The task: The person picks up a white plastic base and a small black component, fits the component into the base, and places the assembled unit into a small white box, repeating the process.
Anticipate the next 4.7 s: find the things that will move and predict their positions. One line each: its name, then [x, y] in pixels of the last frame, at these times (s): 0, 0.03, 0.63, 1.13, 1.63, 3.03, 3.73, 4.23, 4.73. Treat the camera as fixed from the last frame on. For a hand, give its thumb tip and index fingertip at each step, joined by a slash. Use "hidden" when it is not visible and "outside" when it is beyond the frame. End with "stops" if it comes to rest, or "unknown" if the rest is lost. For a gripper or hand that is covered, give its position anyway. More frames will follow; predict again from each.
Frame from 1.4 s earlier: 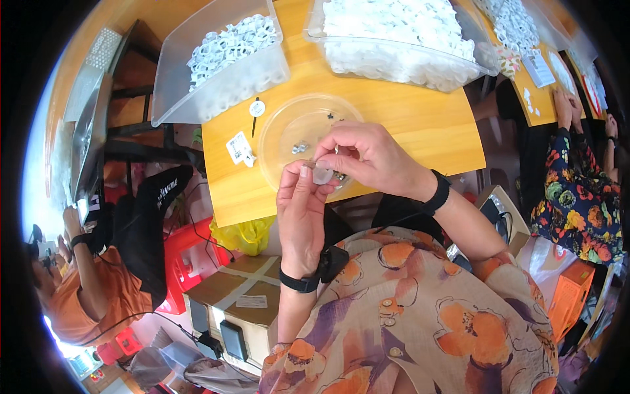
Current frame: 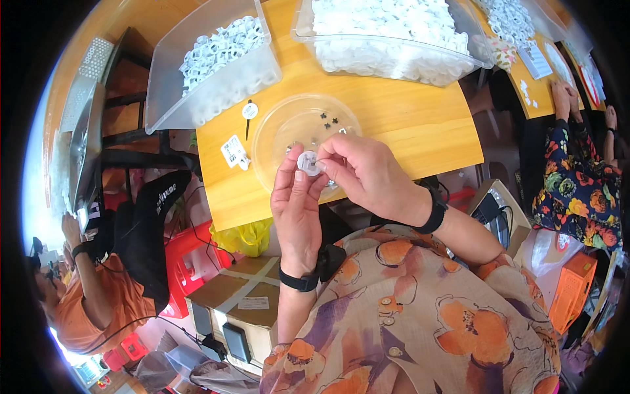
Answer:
round white plastic base: [309, 164] [310, 163] [311, 164] [308, 164] [304, 165] [306, 162] [312, 161] [294, 161] [297, 162]
left hand: [298, 172]/[296, 148] [299, 172]/[297, 148] [306, 171]/[304, 149] [299, 170]/[300, 147] [297, 172]/[296, 154] [302, 168]/[300, 146] [306, 170]/[306, 147] [287, 173]/[283, 150] [287, 174]/[285, 150]
right hand: [327, 164]/[331, 162] [327, 164]/[331, 162] [324, 167]/[327, 163] [318, 160]/[324, 157] [314, 162]/[319, 162] [318, 161]/[318, 159] [323, 153]/[323, 155] [358, 104]/[358, 105] [339, 127]/[343, 128]

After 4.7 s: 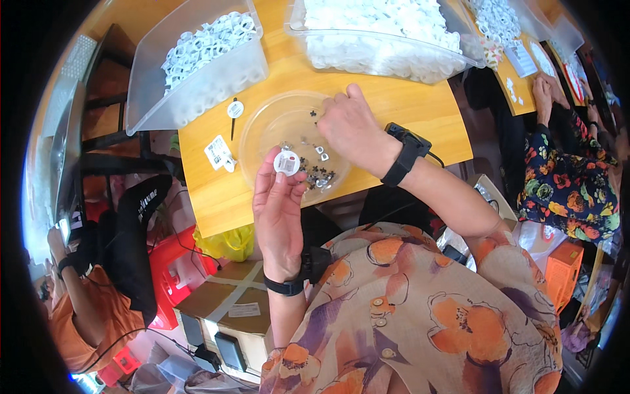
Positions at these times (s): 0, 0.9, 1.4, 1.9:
round white plastic base: [286, 164] [281, 164] [282, 167] [306, 170]
left hand: [277, 176]/[274, 151] [271, 177]/[269, 153] [274, 181]/[268, 153] [293, 171]/[295, 157]
right hand: [328, 126]/[332, 127] [336, 137]/[338, 140] [331, 145]/[336, 145] [315, 157]/[317, 154]

